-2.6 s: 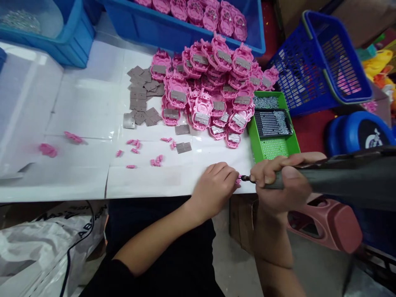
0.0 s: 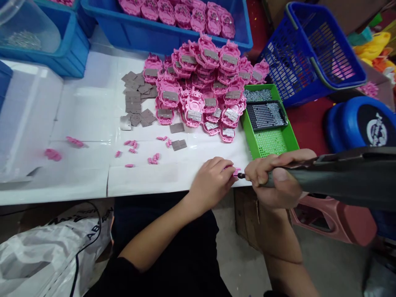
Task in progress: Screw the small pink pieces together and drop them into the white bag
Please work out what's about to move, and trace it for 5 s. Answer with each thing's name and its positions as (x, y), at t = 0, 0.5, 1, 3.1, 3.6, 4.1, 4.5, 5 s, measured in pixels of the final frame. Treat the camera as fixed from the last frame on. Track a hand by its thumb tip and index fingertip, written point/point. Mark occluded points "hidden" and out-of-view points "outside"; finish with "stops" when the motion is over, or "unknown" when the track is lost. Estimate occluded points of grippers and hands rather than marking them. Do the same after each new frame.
grey electric screwdriver: (325, 179) (327, 168) (314, 166) hidden hidden (388, 152) outside (394, 131)
pink plastic toy shell: (194, 108) (194, 108) (194, 108) (194, 108) (194, 108) (190, 104) (215, 159) (227, 164)
left hand: (236, 174)/(234, 174) (237, 176)/(233, 175) (237, 176)/(233, 173) (65, 271)/(69, 271) (130, 253)/(131, 262) (199, 120)/(202, 104) (195, 172)/(215, 162) (229, 167)/(230, 163)
right hand: (271, 166)/(277, 169) (292, 160)/(295, 157) (270, 163)/(272, 162) unknown

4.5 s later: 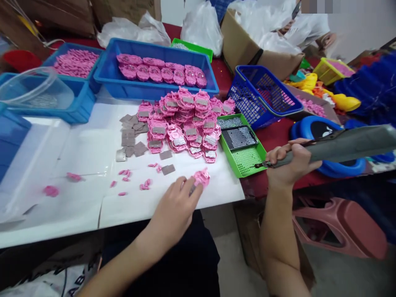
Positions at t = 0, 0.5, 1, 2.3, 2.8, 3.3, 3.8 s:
grey electric screwdriver: (331, 150) (319, 145) (316, 151) hidden (316, 150) (319, 149) (316, 181)
pink plastic toy shell: (200, 179) (213, 183) (222, 193) (226, 194) (225, 195) (222, 191) (223, 191)
left hand: (185, 193)/(202, 182) (216, 185)/(215, 181) (225, 195)/(226, 192) (228, 196)/(226, 197) (228, 196)/(226, 196) (226, 193)/(224, 191) (225, 194)/(222, 192)
right hand: (292, 148)/(292, 147) (283, 146)/(283, 147) (292, 150)/(289, 148) unknown

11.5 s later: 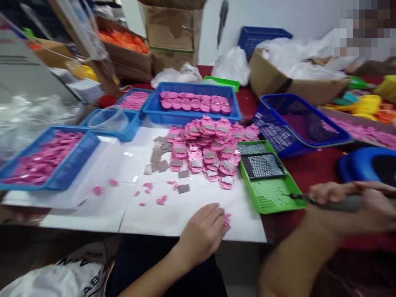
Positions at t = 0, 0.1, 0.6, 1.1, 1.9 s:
grey electric screwdriver: (353, 202) (391, 204) (351, 182) (347, 178) (309, 242)
right hand: outside/(346, 180) outside/(353, 189) (305, 171)/(303, 173) (300, 168)/(303, 173) (267, 222)/(269, 215)

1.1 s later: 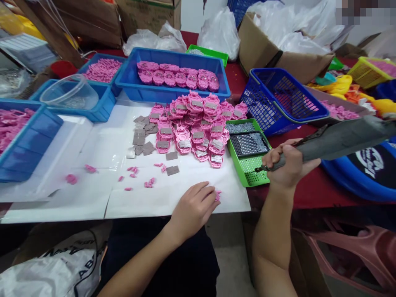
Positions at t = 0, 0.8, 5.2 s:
grey electric screwdriver: (325, 146) (294, 202) hidden
right hand: (285, 141)/(286, 146) (256, 190)/(257, 184) unknown

